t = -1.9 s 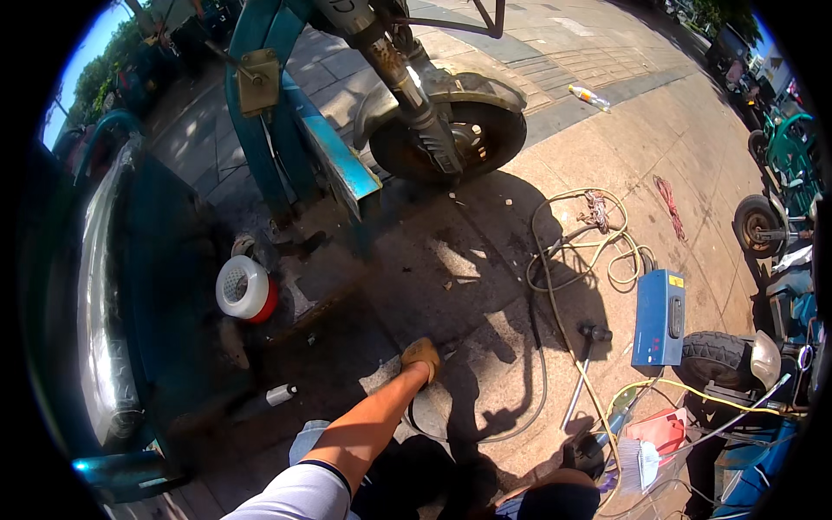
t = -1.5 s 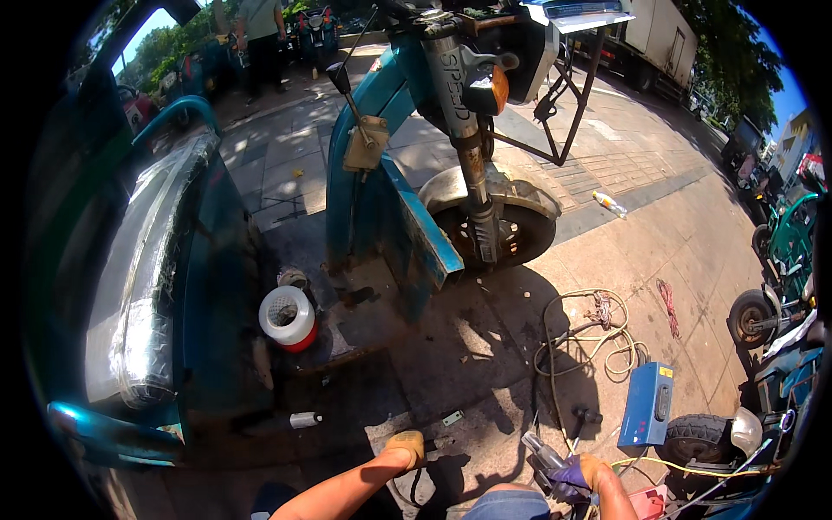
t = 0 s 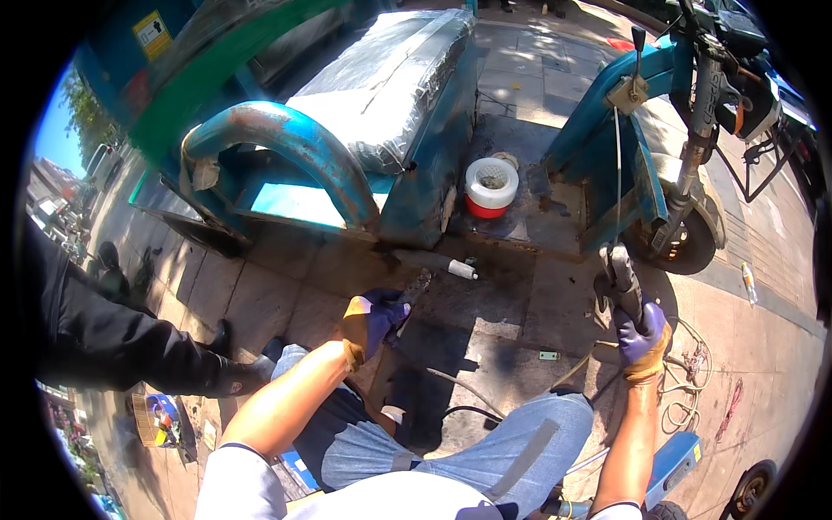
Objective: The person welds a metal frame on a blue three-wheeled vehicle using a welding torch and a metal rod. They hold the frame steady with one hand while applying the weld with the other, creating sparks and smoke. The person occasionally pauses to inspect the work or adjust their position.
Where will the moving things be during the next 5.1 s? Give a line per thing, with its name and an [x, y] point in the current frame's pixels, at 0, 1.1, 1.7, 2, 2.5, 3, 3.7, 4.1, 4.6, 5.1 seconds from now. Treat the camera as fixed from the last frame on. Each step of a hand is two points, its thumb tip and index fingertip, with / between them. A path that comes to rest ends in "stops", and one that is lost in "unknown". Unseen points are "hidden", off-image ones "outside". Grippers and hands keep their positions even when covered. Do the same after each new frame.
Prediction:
welding electrode holder with rod: [624, 286] [547, 300] [535, 301] [541, 306] [538, 297] [539, 303] [538, 291] [540, 310] [527, 310] [500, 301]
metal welding ground clamp with cable: [412, 294] [406, 243] [385, 258] [378, 263] [426, 263] [438, 246] [465, 316] [470, 275] [479, 273] [472, 267]
left hand: [407, 303]/[406, 297] [391, 270]/[389, 250] [360, 292]/[359, 262] [356, 301]/[353, 268] [414, 278]/[420, 269] [434, 250]/[438, 257] [459, 328]/[456, 318] [462, 274]/[467, 270] stops
right hand: [622, 310]/[634, 305] [546, 321]/[526, 335] [532, 331]/[517, 334] [538, 334]/[521, 338] [542, 322]/[517, 338] [539, 327]/[520, 352] [537, 316]/[524, 324] [532, 338]/[540, 334] [530, 338]/[511, 359] [509, 331]/[497, 337]

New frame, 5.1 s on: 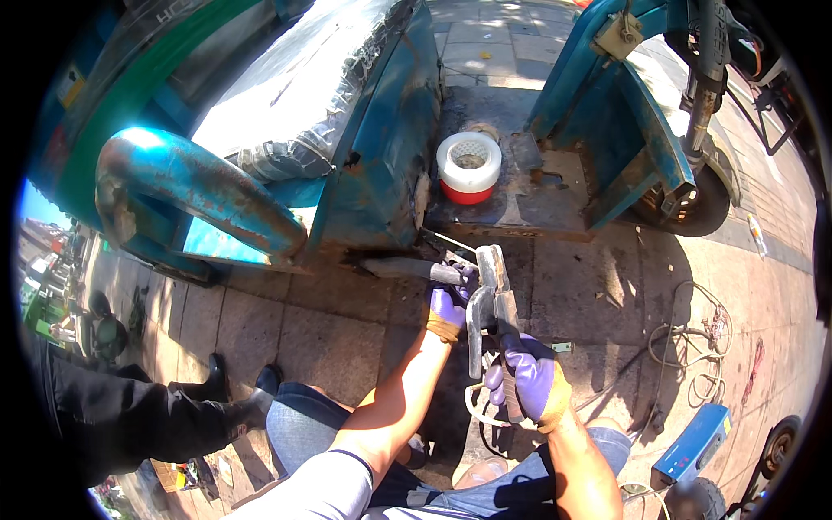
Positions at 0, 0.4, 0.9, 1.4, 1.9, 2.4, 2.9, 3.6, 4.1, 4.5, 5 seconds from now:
welding electrode holder with rod: [494, 309] [482, 304] [469, 295] [499, 305] [480, 306] [471, 285] [507, 306] [484, 301] [479, 301] [483, 293] [510, 300]
left hand: [448, 266]/[455, 264] [436, 269]/[450, 269] [427, 273]/[440, 274] [437, 272]/[450, 272] [439, 270]/[453, 269] [419, 270]/[433, 268] [438, 270]/[451, 267] [444, 266]/[455, 262] [445, 267]/[455, 262] [433, 264]/[444, 258] [439, 266]/[448, 257]
right hand: [510, 347]/[496, 353] [495, 336]/[484, 351] [483, 328]/[470, 354] [510, 353]/[495, 371] [500, 345]/[488, 358] [473, 324]/[464, 344] [513, 350]/[495, 383] [498, 343]/[487, 365] [494, 342]/[485, 370] [492, 322]/[471, 342] [517, 333]/[501, 347]

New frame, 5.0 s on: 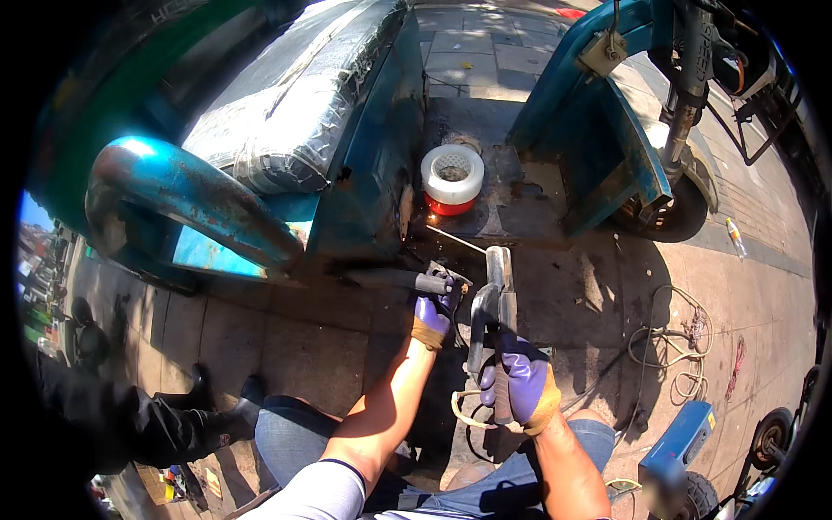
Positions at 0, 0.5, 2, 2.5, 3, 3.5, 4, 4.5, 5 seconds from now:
welding electrode holder with rod: [495, 309] [482, 314] [509, 323] [491, 326] [482, 324] [513, 325] [484, 328] [467, 327] [510, 322]
metal welding ground clamp with cable: [449, 274] [446, 275] [488, 325] stops
left hand: [423, 277]/[432, 268] [428, 279]/[436, 274] [219, 100]/[184, 146] [214, 92]/[184, 145] [221, 91]/[184, 142] [216, 92]/[187, 141] stops
right hand: [503, 341]/[487, 354] [494, 356]/[482, 366] [532, 352]/[458, 364] [517, 358]/[449, 372] [504, 357]/[449, 377] [534, 351]/[462, 359] [513, 362]/[443, 371] [478, 368]/[440, 375] [533, 345]/[458, 354]

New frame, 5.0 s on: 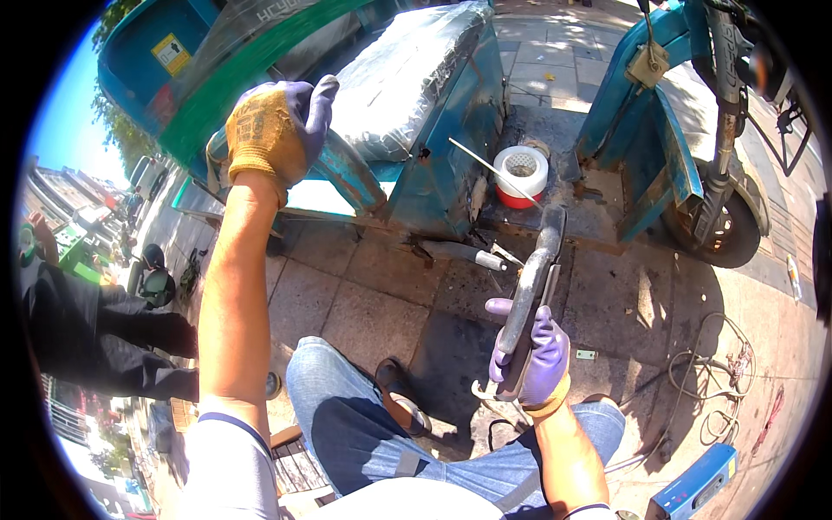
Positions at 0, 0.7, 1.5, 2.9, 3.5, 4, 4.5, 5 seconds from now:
welding electrode holder with rod: [539, 283] [508, 283] [518, 283] [532, 281] [508, 281] [502, 280] [523, 279] [506, 281]
right hand: [554, 303]/[494, 308] [508, 311]/[474, 320] [517, 319]/[478, 317] [529, 312]/[486, 308] [500, 322]/[476, 318] [504, 312]/[472, 318] [512, 312]/[476, 308] [499, 317]/[473, 318]

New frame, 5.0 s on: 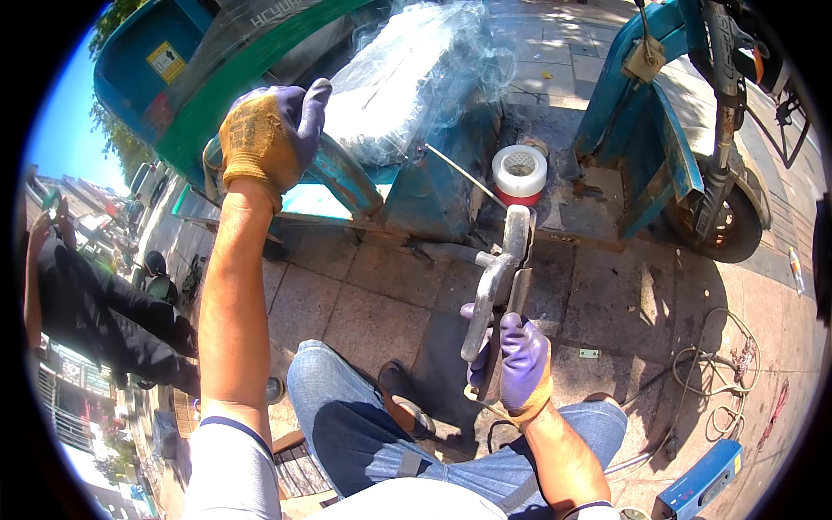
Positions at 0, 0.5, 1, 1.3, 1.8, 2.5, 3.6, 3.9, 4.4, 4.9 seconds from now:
right hand: [499, 320]/[472, 320] [503, 316]/[470, 322] [507, 321]/[477, 313] [501, 322]/[473, 321] [503, 315]/[471, 319] [517, 311]/[478, 310] [504, 312]/[469, 316] [489, 323]/[469, 315] [509, 315]/[474, 313] [507, 316]/[472, 321]

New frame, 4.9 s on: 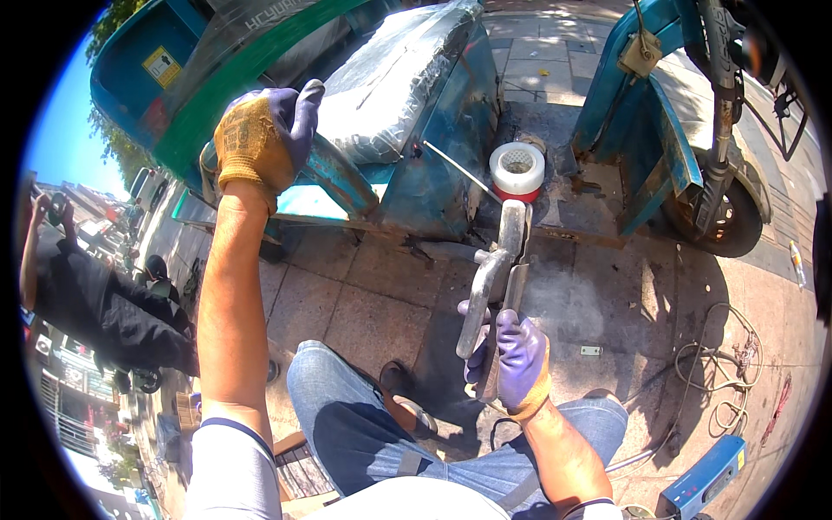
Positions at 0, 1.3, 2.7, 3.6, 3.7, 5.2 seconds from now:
welding electrode holder with rod: [502, 277] [516, 287] [500, 289] [508, 288] [506, 288] [498, 287]
right hand: [506, 314]/[470, 319] [502, 331]/[472, 322] [492, 332]/[483, 352] [489, 335]/[469, 328] [489, 337]/[472, 336] [487, 334]/[482, 352]

